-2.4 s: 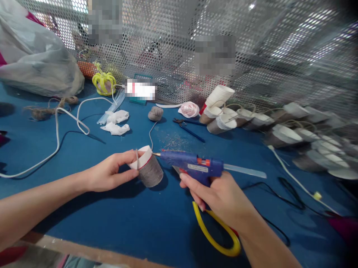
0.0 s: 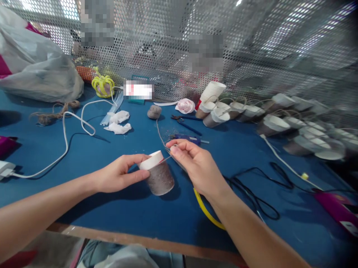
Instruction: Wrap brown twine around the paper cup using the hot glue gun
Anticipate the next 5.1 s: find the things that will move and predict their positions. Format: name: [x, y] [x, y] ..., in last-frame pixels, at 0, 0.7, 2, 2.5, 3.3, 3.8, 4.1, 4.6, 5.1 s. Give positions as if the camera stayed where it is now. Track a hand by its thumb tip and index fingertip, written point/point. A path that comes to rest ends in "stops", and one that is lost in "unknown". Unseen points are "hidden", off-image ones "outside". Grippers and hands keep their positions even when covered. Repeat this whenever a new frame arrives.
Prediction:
twine-wrapped paper cup: [158, 175] [161, 178] [157, 175] [155, 176] [156, 178] [156, 179] [154, 178] [154, 165] [154, 164]
blue hot glue gun: [189, 140] [189, 140] [189, 140] [189, 140] [189, 140] [189, 140] [189, 140] [191, 142] [202, 135]
brown twine strand: [166, 147] [161, 144] [159, 145] [158, 147] [165, 145] [158, 129] [131, 135] [130, 139] [130, 139]
left hand: [149, 172]/[156, 170] [148, 180]/[156, 179] [155, 176]/[150, 180] [154, 175]/[151, 179] [153, 177]/[153, 183] [155, 178]/[155, 181] [154, 175]/[153, 180] [148, 167]/[150, 171] [147, 166]/[151, 168]
right hand: [171, 147]/[171, 153] [166, 151]/[163, 155] [164, 157]/[164, 163] [162, 159]/[161, 165] [166, 139]/[167, 143] [155, 96]/[155, 96] [140, 117]/[143, 120] [196, 151]/[197, 152] [192, 148]/[193, 150]

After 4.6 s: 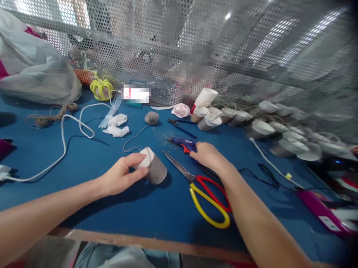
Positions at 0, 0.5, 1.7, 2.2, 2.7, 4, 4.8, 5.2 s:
blue hot glue gun: [186, 144] [197, 138] [188, 168] [185, 174] [189, 165] [190, 165] [189, 170] [187, 175]
right hand: [191, 153]/[192, 154] [188, 150]/[189, 152] [181, 180]/[177, 179] [179, 180]/[176, 183] [180, 176]/[189, 192] [179, 174]/[188, 191] [180, 181]/[193, 199] [179, 183]/[181, 192]

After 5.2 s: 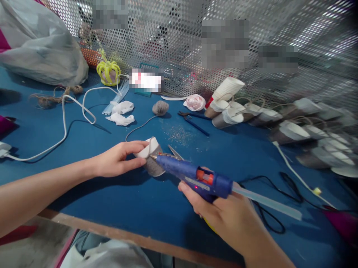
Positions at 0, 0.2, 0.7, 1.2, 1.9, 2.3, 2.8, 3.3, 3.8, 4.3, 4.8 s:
blue hot glue gun: [196, 177] [200, 173] [204, 163] [203, 162] [204, 163] [203, 161] [203, 167] [202, 169] [201, 161] [203, 159] [215, 135]
left hand: [147, 160]/[148, 165] [146, 160]/[149, 166] [143, 162]/[146, 166] [144, 161]/[148, 166] [145, 162]/[147, 167] [145, 162]/[147, 167] [144, 162]/[147, 167] [146, 163]/[147, 167] [144, 163]/[148, 167] [144, 163]/[148, 167] [145, 169]/[148, 172]
right hand: [185, 185]/[185, 193] [186, 183]/[186, 189] [188, 170]/[192, 184] [188, 169]/[188, 180] [187, 171]/[188, 182] [188, 171]/[189, 181] [188, 174]/[198, 194] [188, 174]/[197, 194] [188, 170]/[191, 181] [188, 170]/[190, 181] [204, 143]/[206, 147]

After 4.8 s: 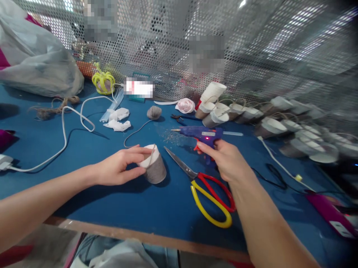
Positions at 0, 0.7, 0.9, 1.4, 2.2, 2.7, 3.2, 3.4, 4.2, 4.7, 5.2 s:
twine-wrapped paper cup: [154, 165] [155, 172] [155, 176] [154, 180] [153, 183] [155, 186] [154, 183] [153, 182] [150, 180] [152, 167] [149, 161]
blue hot glue gun: [204, 135] [191, 144] stops
brown twine strand: [130, 136] [130, 136] [132, 148] [166, 163] [165, 164] [166, 162] [169, 165] [169, 166] [161, 166] [158, 159] [148, 128]
left hand: [144, 170]/[147, 172] [143, 179]/[154, 178] [144, 180]/[151, 182] [145, 173]/[150, 176] [144, 178]/[152, 180] [143, 180]/[150, 185] [140, 175]/[146, 180] [140, 174]/[147, 179] [153, 178]/[151, 176] [152, 170]/[153, 169] [151, 159]/[148, 162]
right hand: [196, 142]/[197, 145] [162, 157]/[153, 157] [159, 158]/[159, 164] [175, 156]/[178, 165] [169, 160]/[174, 168] [167, 164]/[171, 172] [171, 166]/[178, 173] [170, 167]/[177, 174] [164, 168]/[169, 176] [162, 160]/[164, 171] [159, 155]/[165, 159]

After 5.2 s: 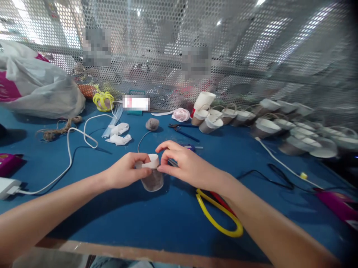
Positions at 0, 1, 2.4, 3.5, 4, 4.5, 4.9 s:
twine-wrapped paper cup: [151, 173] [155, 173] [153, 166] stops
blue hot glue gun: [187, 149] [187, 151] [189, 176] [189, 178] [192, 175] [194, 170] [193, 170]
right hand: [160, 166]/[166, 170] [191, 155]/[196, 157] [186, 183]/[181, 183] [183, 179]/[178, 186] [188, 184]/[181, 184] [196, 184]/[180, 183] [184, 178]/[188, 188]

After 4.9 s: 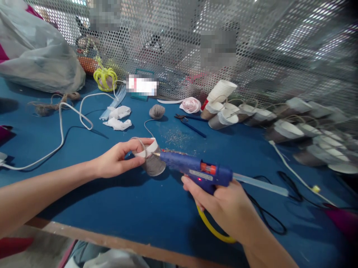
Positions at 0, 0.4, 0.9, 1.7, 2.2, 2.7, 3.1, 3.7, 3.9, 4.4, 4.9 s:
twine-wrapped paper cup: [153, 158] [153, 158] [151, 157] [153, 158] [151, 156] [153, 157] [152, 158] [153, 163] [154, 165] [154, 167] [155, 171]
blue hot glue gun: [197, 168] [198, 168] [194, 176] [199, 159] [191, 173] [199, 162] [196, 158] [193, 137] [190, 139] [193, 142] [193, 142]
brown twine strand: [147, 129] [147, 129] [147, 129] [147, 129] [147, 129] [147, 129] [147, 129] [147, 129] [147, 129] [146, 144] [167, 155]
left hand: [145, 159]/[140, 162] [145, 159]/[139, 163] [145, 157]/[140, 162] [143, 160]/[139, 163] [146, 157]/[140, 161] [144, 158]/[139, 162] [144, 158]/[140, 162] [146, 163]/[142, 167] [146, 167]/[141, 172] [147, 167]/[148, 167] [149, 166]/[157, 161]
right hand: [185, 175]/[187, 186] [185, 174]/[193, 190] [186, 181]/[180, 182] [185, 168]/[187, 176] [184, 182]/[180, 182] [184, 169]/[187, 179] [183, 166]/[187, 176] [190, 141]/[193, 149] [188, 139]/[197, 145] [143, 153]/[148, 159] [170, 147]/[177, 160]

